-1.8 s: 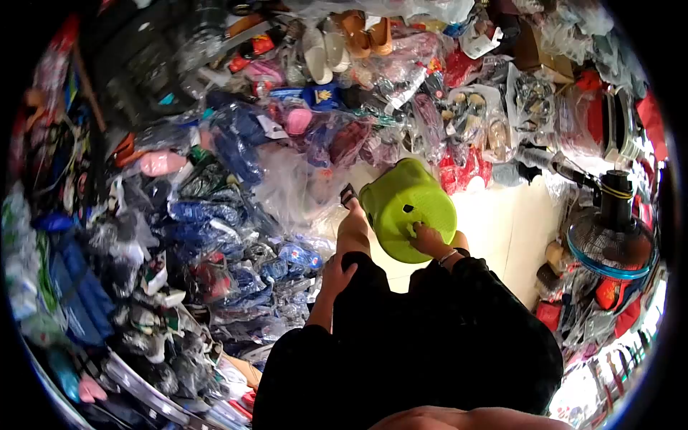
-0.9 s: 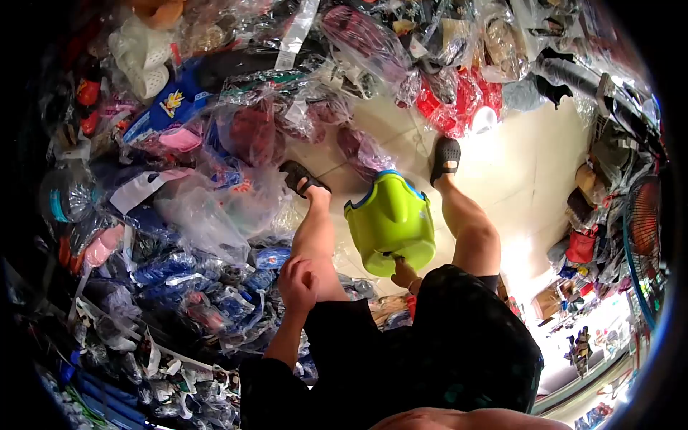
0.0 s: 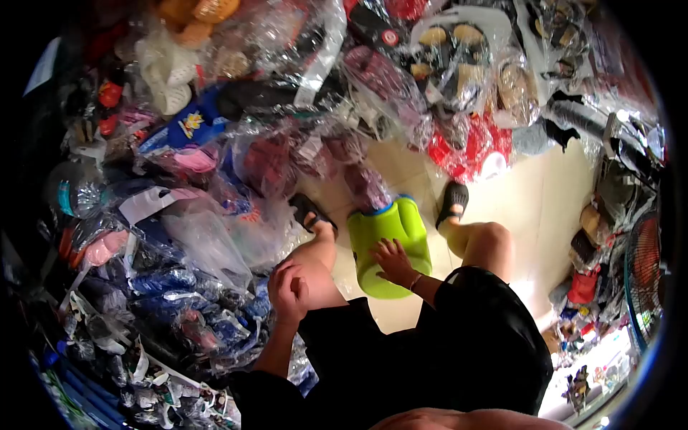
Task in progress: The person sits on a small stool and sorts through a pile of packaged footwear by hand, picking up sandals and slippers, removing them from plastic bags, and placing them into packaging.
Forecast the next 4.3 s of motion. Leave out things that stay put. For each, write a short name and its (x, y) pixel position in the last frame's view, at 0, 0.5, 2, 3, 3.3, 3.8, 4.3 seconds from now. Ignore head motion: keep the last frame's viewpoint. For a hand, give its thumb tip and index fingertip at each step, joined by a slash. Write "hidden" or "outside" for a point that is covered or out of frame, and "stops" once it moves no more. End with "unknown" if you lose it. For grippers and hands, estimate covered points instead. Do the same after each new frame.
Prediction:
green plastic stool: (389, 247) (390, 224) (380, 241) stops
bagged maroon slippers: (368, 187) (368, 187) (367, 183) (370, 180) (333, 150) hidden outside
left hand: (300, 280)/(297, 269) (291, 243)/(285, 234) (267, 285)/(264, 281) (269, 283)/(266, 277) (266, 291)/(262, 285) (279, 275)/(276, 271) (305, 251)/(291, 240)
right hand: (379, 275)/(372, 255) (380, 249)/(370, 240) (352, 184)/(368, 154) (357, 162)/(358, 155) (318, 161)/(320, 145) unknown

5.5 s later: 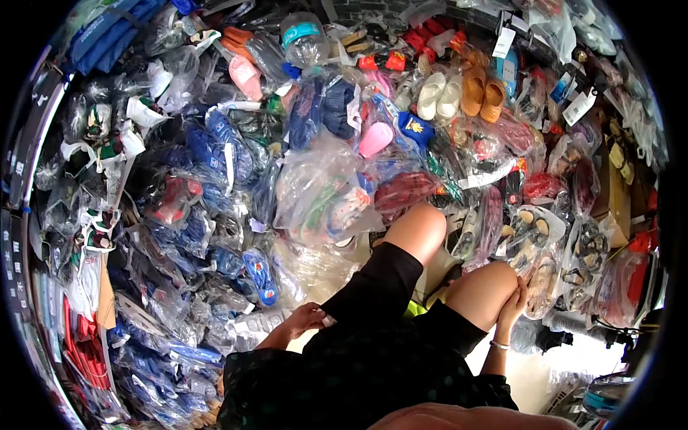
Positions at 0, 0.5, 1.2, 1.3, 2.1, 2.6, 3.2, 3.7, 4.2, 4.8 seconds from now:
smartphone: (326, 318) (317, 318) (284, 322) (261, 309) (169, 174) hidden hidden hidden hidden hidden
bagged dark pink slippers: (515, 133) (515, 133) (515, 133) (515, 133) (515, 133) (515, 133) (512, 136) (525, 142) (609, 178) (597, 190)
left hand: (323, 313)/(324, 312) (311, 317)/(315, 317) (260, 315)/(262, 312) (237, 305)/(237, 302) (230, 207)/(211, 206) (347, 220)/(337, 201) (392, 194)/(386, 181) (405, 187)/(398, 176) (415, 183)/(406, 172) (423, 153)/(421, 142)
right hand: (518, 288)/(518, 279) (519, 286)/(517, 278) (517, 286)/(517, 277) (517, 285)/(516, 276) (523, 284)/(526, 277) (508, 244)/(513, 233) (524, 144)/(533, 153) (545, 149)/(546, 146) (605, 205)/(614, 198) (521, 273)/(524, 264)

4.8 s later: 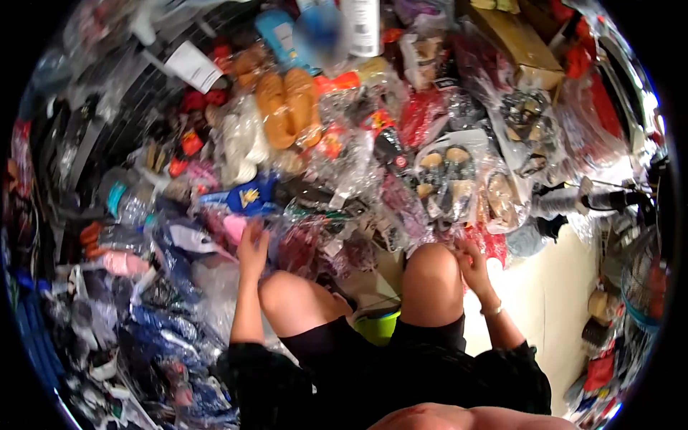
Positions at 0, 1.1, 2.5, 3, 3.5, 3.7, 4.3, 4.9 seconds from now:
pair of orange clogs: (288, 107) (298, 181) (529, 53) stops
left hand: (265, 233)/(256, 222) (251, 196)/(238, 173) (275, 292)/(269, 282) (307, 373)/(306, 371) (355, 376)/(357, 373) (361, 374)/(360, 372) (334, 380)/(334, 378) (335, 385)/(336, 384)
right hand: (460, 252)/(458, 238) (426, 240)/(428, 221) (489, 213)/(482, 211) (451, 266)/(451, 264) (452, 286)/(464, 275) (458, 293)/(473, 271) (486, 312)/(488, 290) (481, 317)/(482, 298)

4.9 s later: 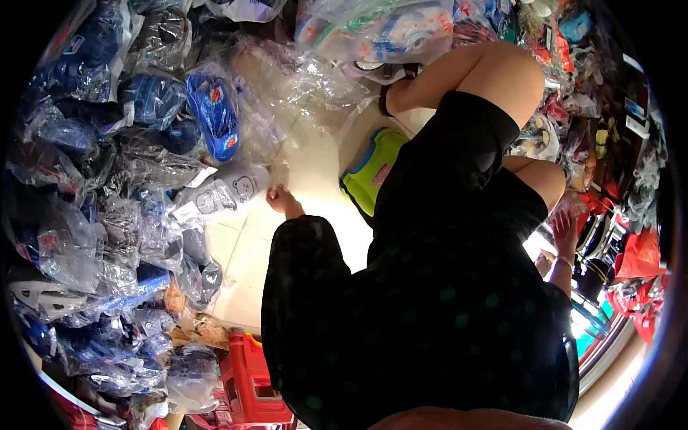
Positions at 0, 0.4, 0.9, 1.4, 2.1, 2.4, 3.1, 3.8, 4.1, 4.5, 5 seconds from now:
left hand: (275, 189)/(272, 188) (276, 187)/(276, 187) (277, 180)/(276, 182) (282, 176)/(279, 179) (327, 185)/(324, 197) (367, 205)/(366, 214) (503, 144)/(502, 141) (495, 148)/(496, 142) (495, 147)/(495, 144) (519, 170)/(517, 174) (567, 78)/(568, 79)
right hand: (575, 215)/(566, 209) (574, 219)/(565, 212) (573, 220)/(565, 214) (571, 220)/(562, 214) (561, 183)/(556, 178) (562, 182)/(564, 178) (551, 222)/(555, 220) (548, 227)/(552, 224) (548, 228)/(551, 224) (567, 213)/(570, 209) (537, 107)/(536, 110)

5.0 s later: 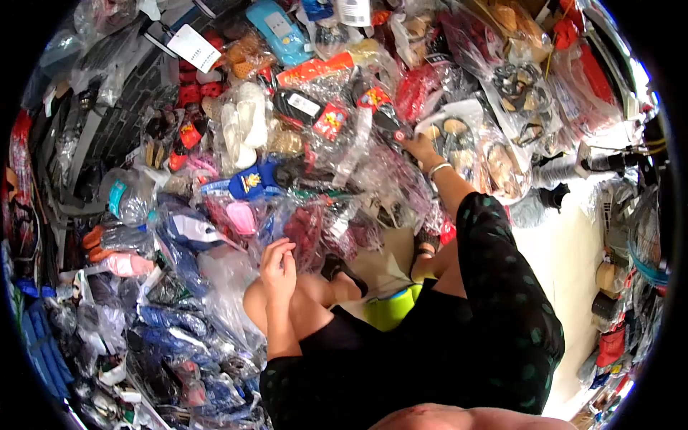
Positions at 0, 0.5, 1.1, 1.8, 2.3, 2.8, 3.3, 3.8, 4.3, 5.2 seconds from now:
bagged black and red slippers: (385, 116) (378, 116) outside (436, 6) (429, 15) (429, 15) (429, 15) (429, 15) (429, 15) hidden
black and red slippers in white-strip bag: (313, 113) (313, 113) (313, 113) (312, 113) (315, 111) (479, 4) (479, 8) (479, 11) stops
bagged maroon patterned slippers: (401, 177) (401, 177) (401, 177) (401, 177) (401, 177) (401, 177) (401, 177) (401, 174) (351, 143) (413, 22)
left hand: (285, 252)/(288, 246) (291, 212)/(293, 206) (317, 197)/(320, 192) (329, 165)/(331, 160) (327, 161)/(330, 154) (331, 158)/(333, 152) (331, 157)/(333, 152) (330, 160)/(333, 152) (338, 153)/(355, 151) (317, 141)/(325, 132)
right hand: (397, 144)/(408, 134) (390, 138)/(398, 138) (468, 16)/(479, 18) (334, 124)/(351, 117) (344, 132)/(342, 132) (493, 18)/(486, 23) (408, 160)/(414, 150) (402, 182)/(406, 175) (372, 177)/(374, 168) (426, 16)/(425, 16)

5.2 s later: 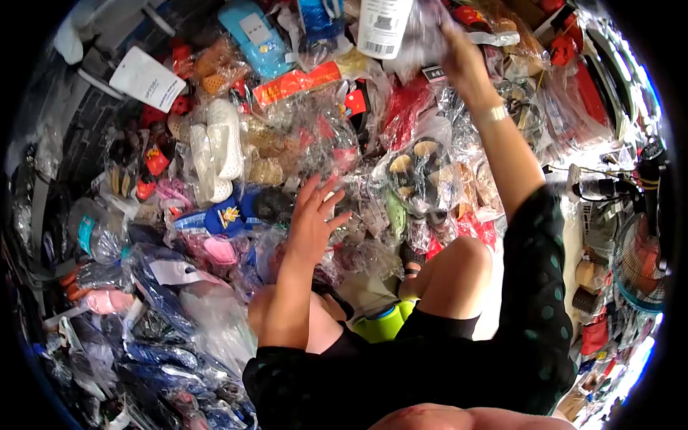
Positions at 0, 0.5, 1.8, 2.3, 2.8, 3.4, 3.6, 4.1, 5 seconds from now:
bagged red slippers: (406, 110) (406, 110) (411, 72) (379, 74) (379, 74) (379, 74) (379, 74) (379, 74) hidden
clear bag with orange header: (306, 110) (306, 110) (306, 110) (306, 110) (306, 110) (306, 110) (306, 110) (295, 118) (296, 91)
bagged black sandals with flower: (319, 52) (319, 52) (319, 52) (319, 52) (319, 52) (319, 52) (319, 52) (319, 53) (392, 124)
left hand: (311, 192)/(316, 173) (287, 199)/(293, 183) (291, 197)/(298, 184) (289, 199)/(295, 187) (278, 202)/(287, 190) (268, 218)/(276, 204) (265, 220)/(273, 205) (272, 219)/(280, 204) (272, 198)/(278, 187)
right hand: (444, 38)/(440, 36) (401, 128)/(425, 127) (428, 74)/(432, 62) (372, 89)/(375, 78) (315, 80)/(312, 84) (331, 74)/(343, 65) (325, 73)/(334, 61) (339, 62)/(338, 63) (408, 138)/(399, 133)

